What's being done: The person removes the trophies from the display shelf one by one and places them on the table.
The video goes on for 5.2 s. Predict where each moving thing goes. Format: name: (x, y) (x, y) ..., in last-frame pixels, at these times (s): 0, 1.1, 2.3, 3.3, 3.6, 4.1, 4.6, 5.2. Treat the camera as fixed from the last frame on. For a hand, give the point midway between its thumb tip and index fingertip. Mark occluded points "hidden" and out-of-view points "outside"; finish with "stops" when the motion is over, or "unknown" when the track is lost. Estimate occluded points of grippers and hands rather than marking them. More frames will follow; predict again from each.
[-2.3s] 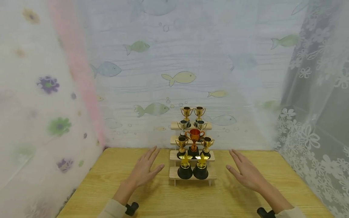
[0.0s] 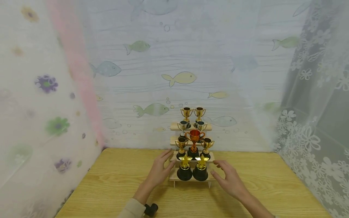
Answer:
gold star trophy with black base: (201, 169) (201, 169) (201, 169) (206, 168) (209, 167) (212, 167) (215, 167) (219, 165)
right hand: (209, 166) (198, 169) (198, 169) (203, 167) (205, 166) (208, 165) (211, 166) (217, 164)

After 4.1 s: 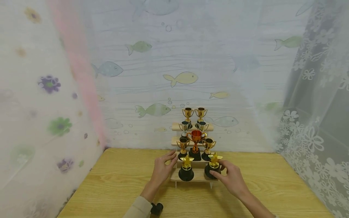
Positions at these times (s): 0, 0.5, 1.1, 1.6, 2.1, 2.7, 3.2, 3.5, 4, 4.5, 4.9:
gold star trophy with black base: (213, 167) (216, 168) (221, 166) (224, 165) (227, 165) (232, 164) (235, 163) (237, 164) (240, 164) (243, 164) (247, 165)
right hand: (210, 166) (213, 166) (219, 165) (221, 164) (225, 163) (230, 162) (233, 162) (234, 162) (238, 163) (241, 164) (244, 164)

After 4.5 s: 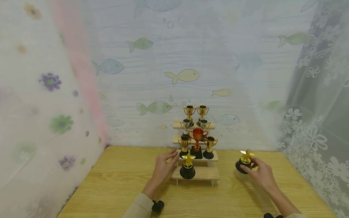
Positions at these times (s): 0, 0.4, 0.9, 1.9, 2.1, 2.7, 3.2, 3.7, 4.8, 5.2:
gold star trophy with black base: (245, 163) (248, 163) (252, 164) (254, 166) stops
right hand: (242, 162) (246, 163) (250, 163) (253, 164) (252, 165) (252, 167) (255, 171) (254, 176) (238, 172) (231, 171)

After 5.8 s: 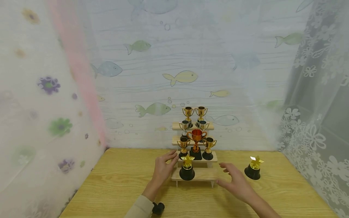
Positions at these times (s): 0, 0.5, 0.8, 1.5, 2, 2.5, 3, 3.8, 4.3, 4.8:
gold star trophy with black base: (187, 168) (187, 168) (187, 168) (187, 168) (187, 168) (187, 168) (187, 167) (188, 168) (190, 168) (196, 168)
right hand: (215, 171) (206, 170) (202, 171) (192, 171) (187, 170) (185, 169) (184, 168) (185, 168) (187, 168) (193, 168)

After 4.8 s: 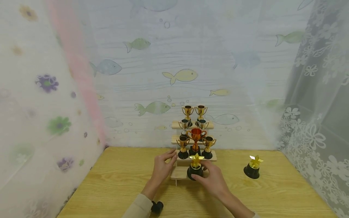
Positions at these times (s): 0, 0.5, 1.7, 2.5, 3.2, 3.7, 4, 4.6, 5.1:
gold star trophy with black base: (196, 167) (201, 168) (217, 165) (223, 160) (226, 156) stops
right hand: (192, 168) (197, 168) (215, 166) (221, 162) (224, 157) stops

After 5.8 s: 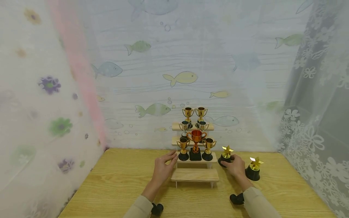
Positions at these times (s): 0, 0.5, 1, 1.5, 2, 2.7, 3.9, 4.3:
right hand: (225, 159) (227, 162) (226, 164) (224, 161) (217, 157) (207, 154) stops

